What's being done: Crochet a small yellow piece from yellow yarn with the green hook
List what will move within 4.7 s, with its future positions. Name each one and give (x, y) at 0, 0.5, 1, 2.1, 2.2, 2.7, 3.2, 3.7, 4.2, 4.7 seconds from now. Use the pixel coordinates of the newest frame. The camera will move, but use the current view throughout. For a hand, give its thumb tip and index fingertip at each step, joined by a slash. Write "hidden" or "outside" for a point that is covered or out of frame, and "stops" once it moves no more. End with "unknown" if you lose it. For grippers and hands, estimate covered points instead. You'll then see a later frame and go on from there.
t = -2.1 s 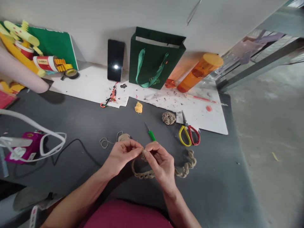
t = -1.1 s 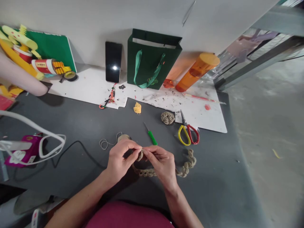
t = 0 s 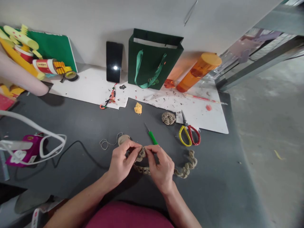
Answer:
left hand: (138, 147)/(141, 149) (136, 147)/(139, 151) (135, 148)/(138, 150) (141, 149)/(142, 151) (140, 148)/(141, 151) (138, 148)/(141, 151) (136, 144)/(138, 149) (142, 148)/(141, 150) (147, 152)/(142, 156) (144, 149)/(143, 148)
right hand: (148, 149)/(142, 152) (150, 150)/(145, 151) (146, 148)/(142, 153) (149, 147)/(145, 152) (149, 147)/(145, 151) (147, 149)/(147, 155) (145, 148)/(143, 154) (149, 146)/(142, 153) (146, 154)/(146, 159) (146, 150)/(146, 154)

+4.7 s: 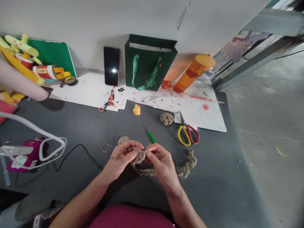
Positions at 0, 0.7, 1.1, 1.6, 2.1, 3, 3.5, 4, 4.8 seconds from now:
beige crocheted lace strip: (151, 173) (150, 172) (150, 172) (146, 172) (150, 173) (157, 183) (157, 188) (164, 208) (171, 177)
left hand: (142, 150)/(142, 149) (147, 155)/(141, 161) (145, 160)/(140, 161) (139, 149)/(140, 153) (139, 147)/(140, 149) (137, 144)/(134, 149) (138, 149)/(137, 148) (145, 186)/(139, 176) (101, 168)/(103, 159)
right hand: (146, 151)/(145, 155) (144, 151)/(145, 156) (142, 157)/(144, 160) (140, 156)/(137, 152) (142, 153)/(142, 147) unknown

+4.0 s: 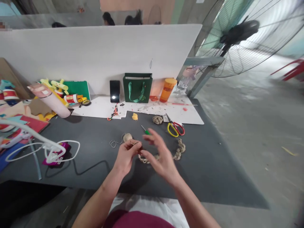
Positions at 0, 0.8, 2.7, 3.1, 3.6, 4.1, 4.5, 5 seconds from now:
beige crocheted lace strip: (156, 158) (160, 146) (147, 160) (152, 161) (146, 158) (140, 157) (139, 160) (135, 157)
left hand: (143, 143)/(140, 146) (116, 142)/(115, 143) unknown

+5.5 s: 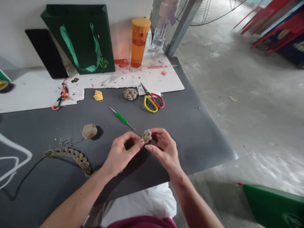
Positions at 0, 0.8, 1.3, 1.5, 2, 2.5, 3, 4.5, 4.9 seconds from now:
beige crocheted lace strip: (89, 171) (106, 174) (102, 173) (104, 174) (100, 181) (99, 179) (98, 179) (99, 177) (98, 176)
left hand: (145, 142)/(140, 145) (121, 120)/(121, 125) (117, 120)/(119, 123) (118, 122)/(121, 124) (116, 128)/(118, 128) (119, 134)/(119, 128) (118, 132)/(120, 127) (114, 133)/(119, 130) (111, 132)/(117, 127)
right hand: (145, 145)/(148, 133) (125, 122)/(112, 119) (119, 121)/(112, 118) (119, 124)/(116, 118) (122, 127)/(117, 124) (125, 130)/(110, 124) (125, 129)/(106, 123) (116, 132)/(120, 127) (115, 131)/(118, 127)

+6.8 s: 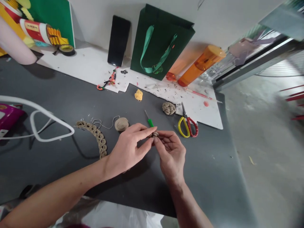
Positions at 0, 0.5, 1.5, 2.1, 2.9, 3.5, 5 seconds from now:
beige crocheted lace strip: (103, 151) (121, 169) (103, 151) (103, 152) (103, 150) (103, 149) (112, 166)

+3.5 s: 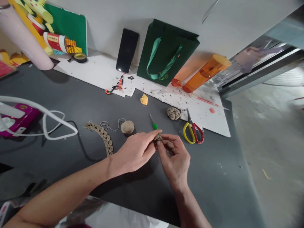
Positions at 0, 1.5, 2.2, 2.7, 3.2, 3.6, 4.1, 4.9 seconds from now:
beige crocheted lace strip: (110, 150) (118, 167) (117, 168) (117, 168) (117, 168) (118, 169) (111, 153) (111, 151)
left hand: (153, 141)/(163, 131) (152, 140)/(161, 130) (155, 144)/(161, 137) (154, 143)/(160, 138) (156, 140)/(160, 137) (157, 139)/(160, 139) (159, 139)/(164, 135) (156, 140)/(163, 132)

